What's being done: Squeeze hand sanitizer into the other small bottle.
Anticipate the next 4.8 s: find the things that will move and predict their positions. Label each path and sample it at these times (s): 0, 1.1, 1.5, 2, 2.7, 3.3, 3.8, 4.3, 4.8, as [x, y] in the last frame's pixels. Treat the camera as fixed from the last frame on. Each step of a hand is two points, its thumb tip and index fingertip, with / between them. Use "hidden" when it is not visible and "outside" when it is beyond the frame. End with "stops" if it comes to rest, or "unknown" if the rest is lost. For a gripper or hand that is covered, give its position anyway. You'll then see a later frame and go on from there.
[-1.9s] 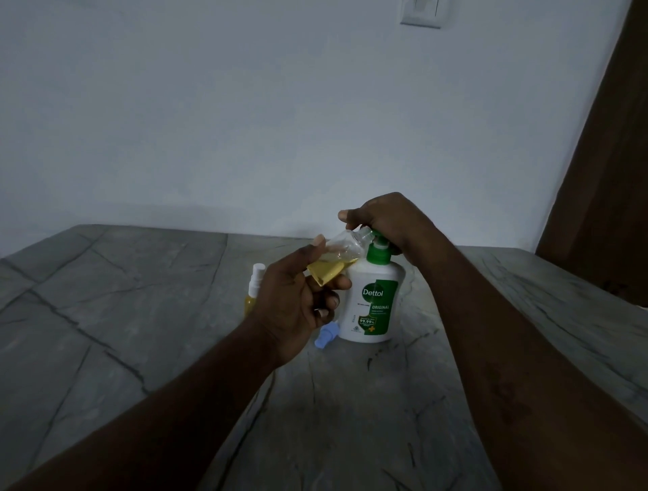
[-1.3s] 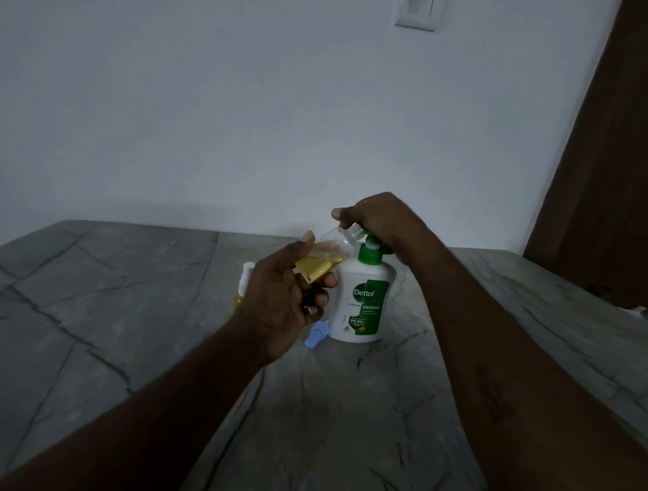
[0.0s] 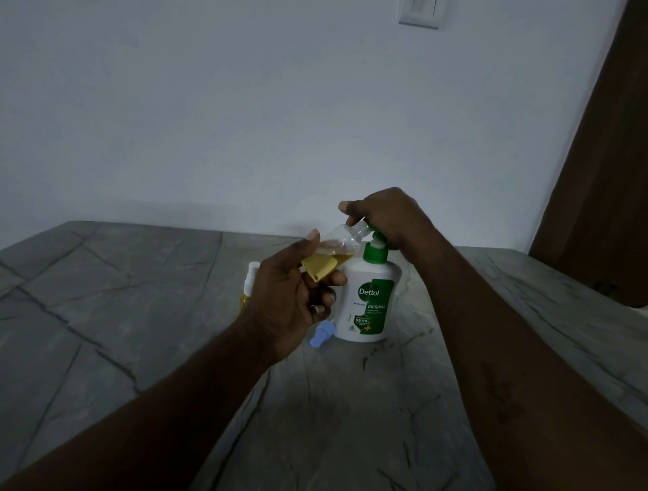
right hand: [340, 203]/[349, 223] [341, 196]/[353, 221] [335, 210]/[350, 228] [337, 207]/[349, 224] [340, 200]/[351, 220] [343, 197]/[352, 220] [336, 203]/[348, 226] [337, 202]/[347, 226] [342, 190]/[353, 217]

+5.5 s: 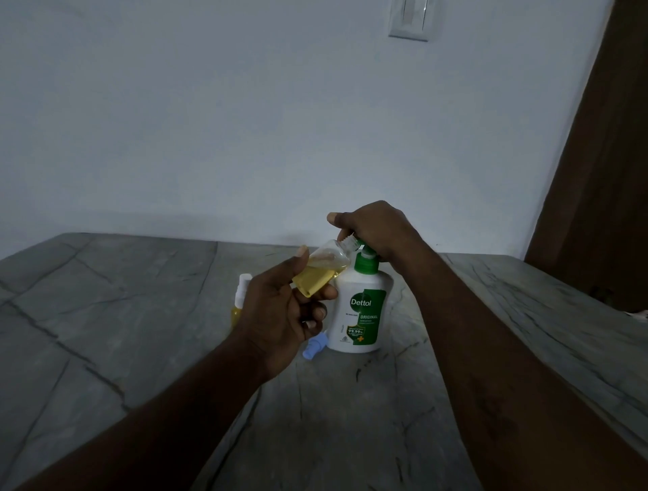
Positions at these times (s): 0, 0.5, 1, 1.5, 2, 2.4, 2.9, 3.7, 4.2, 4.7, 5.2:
left hand: [307, 253]/[337, 267] [308, 254]/[339, 268] [309, 254]/[340, 267] [307, 255]/[337, 267] [308, 253]/[337, 262] [310, 259]/[337, 265] [316, 270]/[339, 267] stops

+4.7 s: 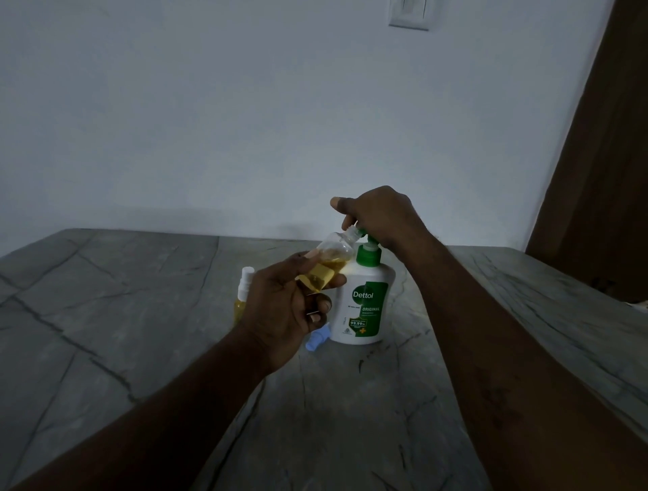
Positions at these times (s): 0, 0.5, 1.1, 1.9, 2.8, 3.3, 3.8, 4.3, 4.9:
right hand: [335, 198]/[346, 226] [330, 208]/[342, 230] [333, 202]/[344, 226] [334, 202]/[344, 226] [332, 209]/[344, 229] [335, 202]/[345, 225] [335, 199]/[345, 225] [329, 211]/[342, 232] [328, 211]/[342, 232]

